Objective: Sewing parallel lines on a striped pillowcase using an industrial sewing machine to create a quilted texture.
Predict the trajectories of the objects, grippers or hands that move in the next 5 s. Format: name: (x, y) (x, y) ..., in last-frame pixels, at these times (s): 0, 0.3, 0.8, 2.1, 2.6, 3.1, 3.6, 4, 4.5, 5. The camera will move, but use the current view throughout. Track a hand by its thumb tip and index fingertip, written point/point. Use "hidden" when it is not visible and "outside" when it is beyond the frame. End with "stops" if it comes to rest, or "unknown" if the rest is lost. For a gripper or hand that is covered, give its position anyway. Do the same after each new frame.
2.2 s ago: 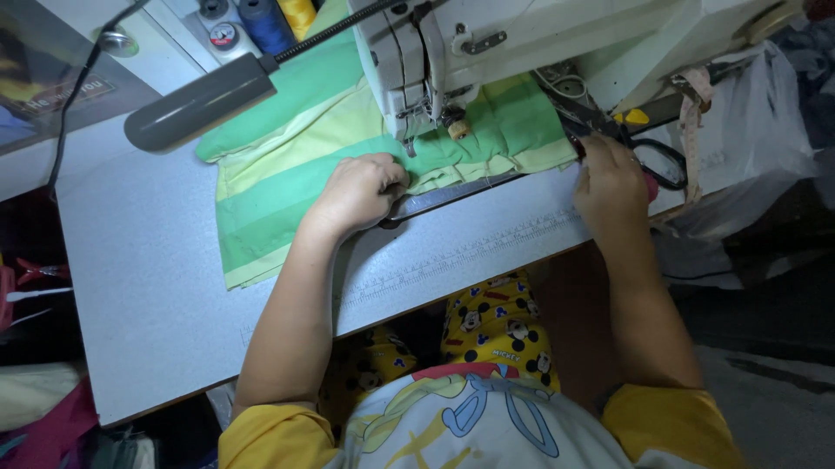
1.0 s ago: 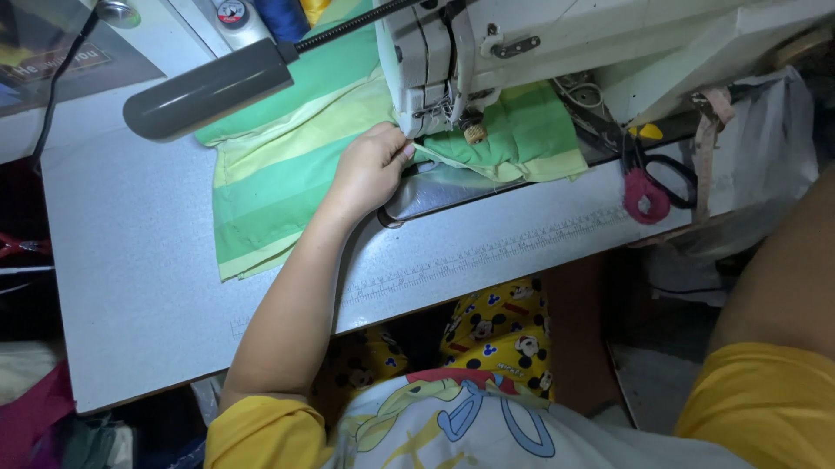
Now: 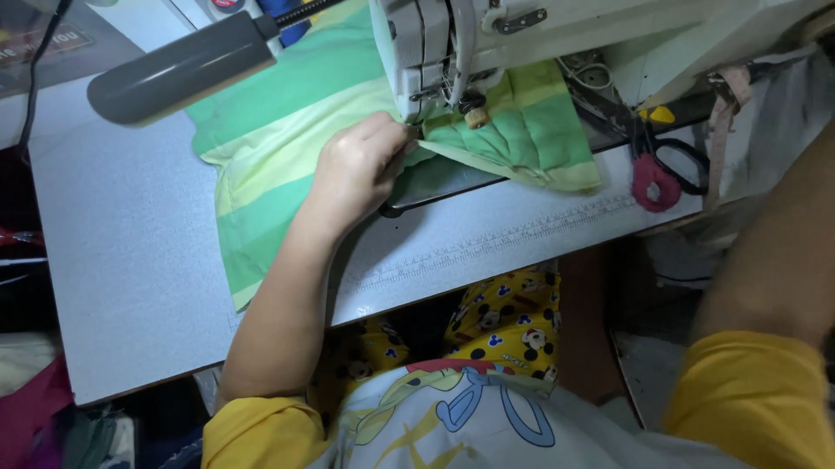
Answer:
green striped pillowcase: (365, 115) (367, 120) (351, 127) (344, 130) (348, 130) (358, 128) (379, 152) stops
red thread snips with black blades: hidden (536, 240) (449, 155) (438, 153) (434, 153) (474, 194) (537, 187) (545, 176) (556, 152) (567, 182)
left hand: (406, 144)/(405, 152) (400, 130)/(398, 136) (393, 131)/(395, 133) (377, 119)/(389, 124) (376, 120)/(393, 122) (397, 154)/(404, 158) (415, 167)/(400, 118) (430, 197)/(402, 135) (432, 188)/(406, 130) (430, 183)/(406, 131)
right hand: outside/(813, 114) (541, 246)/(489, 230) (454, 158)/(467, 161) (437, 151)/(457, 157) (431, 152)/(457, 160) (459, 202)/(466, 177) (550, 185)/(530, 144) (557, 166)/(557, 173) (573, 153)/(568, 144) (583, 182)/(571, 167)

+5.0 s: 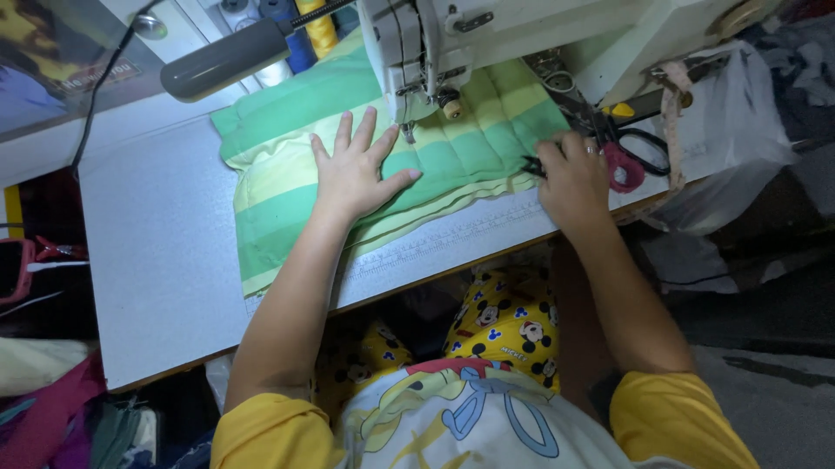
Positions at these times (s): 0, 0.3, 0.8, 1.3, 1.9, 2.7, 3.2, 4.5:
red thread snips with black blades: (539, 167) (574, 169) (566, 166) (567, 170) (589, 181) stops
left hand: (418, 171)/(396, 131) (396, 104)/(387, 90) (404, 69)/(425, 49) (363, 125)/(356, 134) (402, 213)/(399, 207) (418, 105)/(377, 74) (389, 138)/(382, 105) (484, 214)/(489, 214)
right hand: (553, 166)/(540, 153) (559, 177)/(582, 148) (574, 178)/(571, 155) (570, 174)/(567, 163) (433, 160)/(422, 128) (444, 154)/(441, 154) (442, 168)/(441, 175) (499, 223)/(508, 229)

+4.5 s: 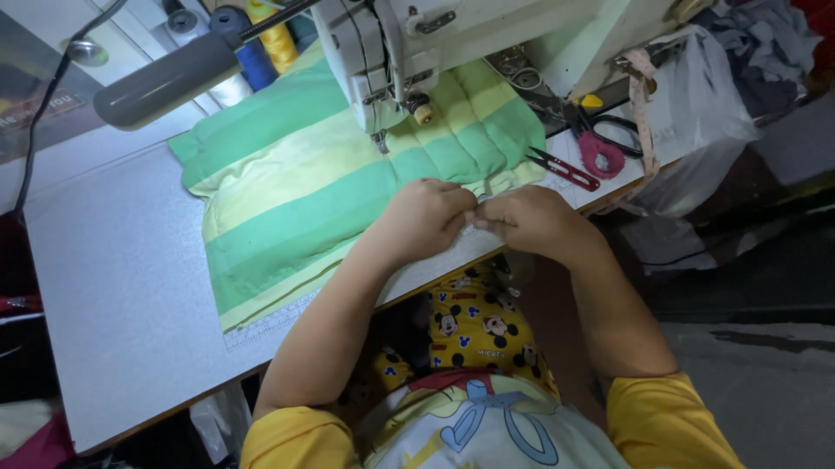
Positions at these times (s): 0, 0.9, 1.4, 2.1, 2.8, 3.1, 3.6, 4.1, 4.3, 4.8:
red thread snips with black blades: (564, 169) (559, 170) (500, 189) (510, 182) (493, 196) (496, 171) (488, 160) (508, 163) stops
left hand: (466, 214)/(471, 213) (462, 192)/(470, 189) (465, 187)/(470, 182) (465, 179)/(472, 181) (466, 186)/(471, 186) (443, 180)/(450, 175) (381, 172)/(382, 165) (359, 150)/(356, 152) (359, 145)/(357, 145) (353, 140)/(355, 144)
right hand: (481, 222)/(491, 227) (581, 178)/(569, 175) (475, 192)/(475, 190) (488, 189)/(489, 172) (474, 189)/(487, 198) (483, 176)/(491, 157) (485, 179)/(482, 175) (452, 288)/(453, 251) (467, 271)/(469, 266) (753, 84)/(753, 89)

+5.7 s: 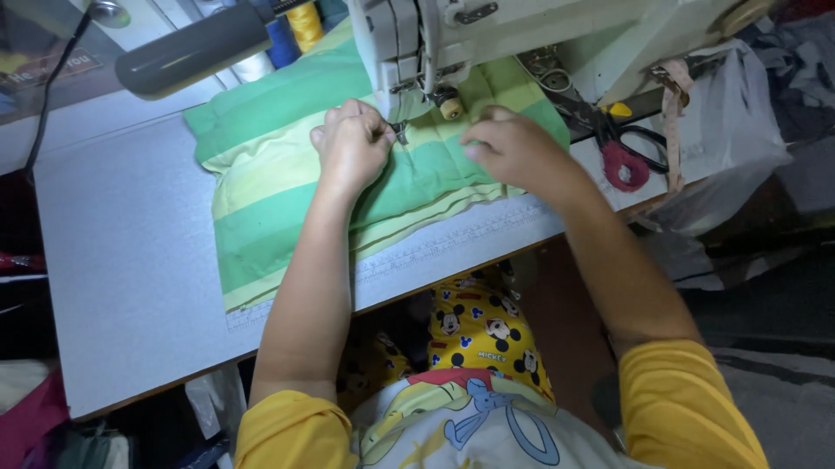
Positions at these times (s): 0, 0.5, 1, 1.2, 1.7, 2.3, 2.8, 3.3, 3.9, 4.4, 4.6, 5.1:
right hand: (470, 148)/(462, 145) (406, 128)/(423, 132) (407, 129)/(417, 129) (404, 129)/(415, 131) (402, 130)/(413, 134) stops

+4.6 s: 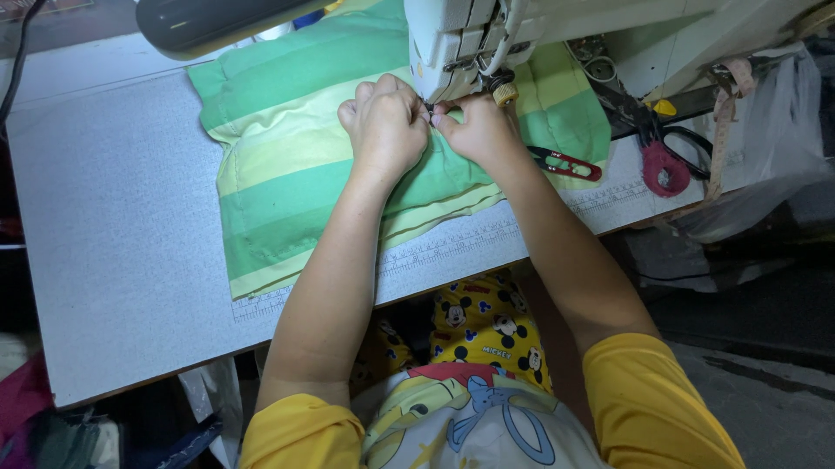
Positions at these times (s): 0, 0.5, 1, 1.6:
right hand: (438, 118)/(442, 118) (435, 116)/(443, 118) (439, 109)/(450, 115) (436, 106)/(462, 126)

